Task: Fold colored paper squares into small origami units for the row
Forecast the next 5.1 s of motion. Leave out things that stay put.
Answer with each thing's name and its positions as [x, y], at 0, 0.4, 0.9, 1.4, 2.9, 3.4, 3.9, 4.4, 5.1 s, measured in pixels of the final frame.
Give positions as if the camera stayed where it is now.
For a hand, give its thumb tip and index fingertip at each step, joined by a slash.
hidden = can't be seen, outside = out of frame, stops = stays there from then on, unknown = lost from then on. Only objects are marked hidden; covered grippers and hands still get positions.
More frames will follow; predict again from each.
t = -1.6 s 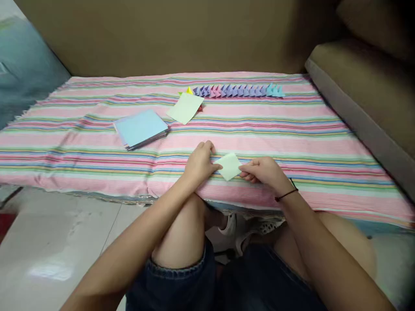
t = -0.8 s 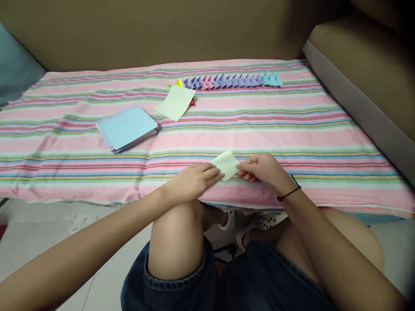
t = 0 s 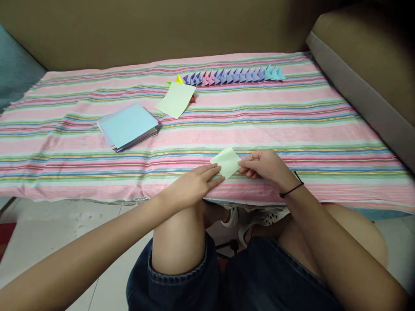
left hand: [212, 183]/[225, 179] [216, 186]/[225, 173] [220, 171]/[218, 166] [214, 166]/[216, 166] [220, 173]/[213, 164] [219, 172]/[209, 160] [228, 177]/[236, 165] [227, 178]/[236, 165] [222, 172]/[218, 164]
right hand: [239, 164]/[241, 170] [239, 165]/[240, 170] [238, 164]/[240, 170] [239, 165]/[241, 170] [239, 164]/[240, 170] [239, 165]/[240, 170] [243, 157]/[243, 166] [246, 156]/[244, 159] [238, 177]/[232, 166]

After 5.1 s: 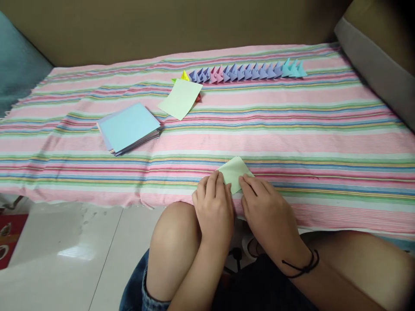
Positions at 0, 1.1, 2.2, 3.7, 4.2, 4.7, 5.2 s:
folded light green paper: [235, 174] [235, 173] [234, 174] [244, 176] [244, 178] [244, 184] [239, 189]
left hand: [228, 185]/[224, 174] [225, 189]/[223, 173] [223, 173]/[223, 171] [227, 180]/[230, 175] [233, 181]/[233, 177] [236, 184]/[233, 184] [233, 178]/[229, 180]
right hand: [248, 192]/[240, 178] [246, 193]/[238, 179] [244, 185]/[241, 182] [263, 170]/[258, 173] [260, 171]/[257, 175] [263, 177]/[259, 181] [255, 180]/[254, 185]

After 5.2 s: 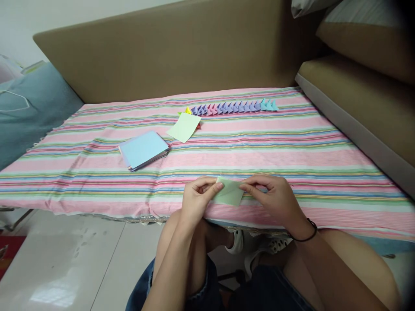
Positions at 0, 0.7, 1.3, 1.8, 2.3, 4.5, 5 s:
folded light green paper: [229, 192] [230, 191] [236, 188] [230, 187] [228, 187] [251, 253] outside
left hand: [224, 183]/[222, 186] [226, 186]/[221, 181] [229, 192]/[233, 183] [229, 194]/[233, 184] [223, 188]/[228, 179] [237, 243]/[236, 237] [232, 298]/[234, 276]
right hand: [240, 185]/[241, 189] [238, 184]/[237, 184] [242, 182]/[239, 178] [239, 190]/[230, 185] [237, 196]/[227, 187] unknown

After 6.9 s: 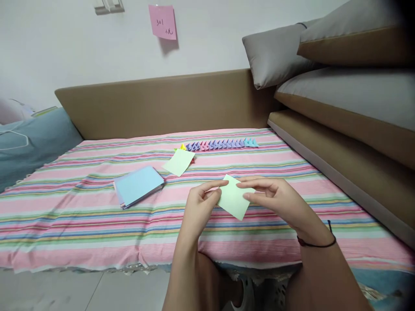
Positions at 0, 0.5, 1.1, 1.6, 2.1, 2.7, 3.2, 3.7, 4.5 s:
folded light green paper: [234, 197] [238, 200] [238, 190] [241, 187] [240, 181] [242, 184] [243, 184] [238, 190] [238, 197]
left hand: [226, 189]/[229, 182] [230, 191]/[232, 183] [236, 193]/[231, 178] [237, 198]/[234, 176] [226, 189]/[222, 188] [221, 190]/[222, 192] [228, 191]/[225, 186] [234, 191]/[226, 174] [228, 183]/[227, 183]
right hand: [244, 197]/[236, 186] [249, 201]/[245, 196] [247, 185]/[249, 186] [249, 179]/[254, 179] [252, 176]/[256, 175] [258, 184]/[261, 185] [257, 180]/[260, 181] [247, 185]/[255, 190] [239, 189]/[243, 175]

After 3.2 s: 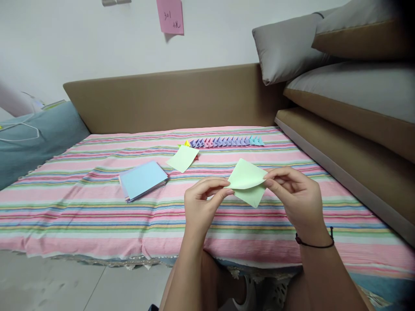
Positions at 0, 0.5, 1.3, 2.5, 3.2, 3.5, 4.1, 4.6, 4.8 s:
folded light green paper: [248, 182] [242, 189] [242, 195] [237, 195] [235, 195] [236, 196] [241, 207] [242, 191] [242, 190]
left hand: [232, 189]/[230, 184] [239, 189]/[231, 172] [232, 181]/[231, 181] [228, 180]/[226, 180] [226, 180]/[223, 180] [228, 180]/[227, 181] [239, 190]/[236, 189] [244, 190]/[237, 184] [236, 188]/[228, 183]
right hand: [263, 179]/[266, 180] [252, 184]/[261, 189] [244, 187]/[249, 173] [234, 186]/[236, 188] [248, 177]/[241, 185] [251, 176]/[239, 177] [236, 200]/[237, 200] [241, 187]/[239, 182] [242, 188]/[241, 181]

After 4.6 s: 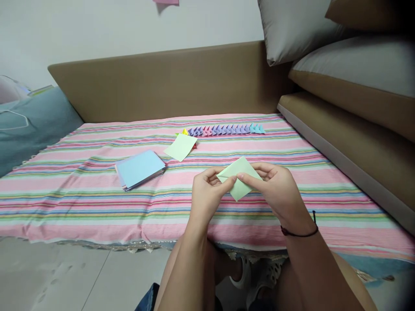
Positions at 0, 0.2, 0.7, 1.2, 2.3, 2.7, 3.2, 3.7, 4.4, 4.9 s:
folded light green paper: [239, 178] [240, 177] [241, 178] [240, 177] [225, 178] [229, 181] [236, 180] [239, 178] stops
left hand: [242, 177]/[234, 171] [233, 175]/[226, 170] [243, 181]/[235, 171] [225, 171]/[221, 170] [219, 167]/[224, 170] [228, 175]/[229, 167] [236, 186]/[234, 166] [234, 174]/[234, 161] [234, 172]/[232, 158] [233, 170]/[228, 159]
right hand: [239, 174]/[237, 169] [239, 175]/[239, 168] [239, 175]/[239, 170] [241, 173]/[239, 168] [243, 182]/[236, 183] [247, 184]/[240, 182] [257, 173]/[252, 172] [246, 170]/[250, 170] [247, 166]/[247, 162] [243, 167]/[242, 164]

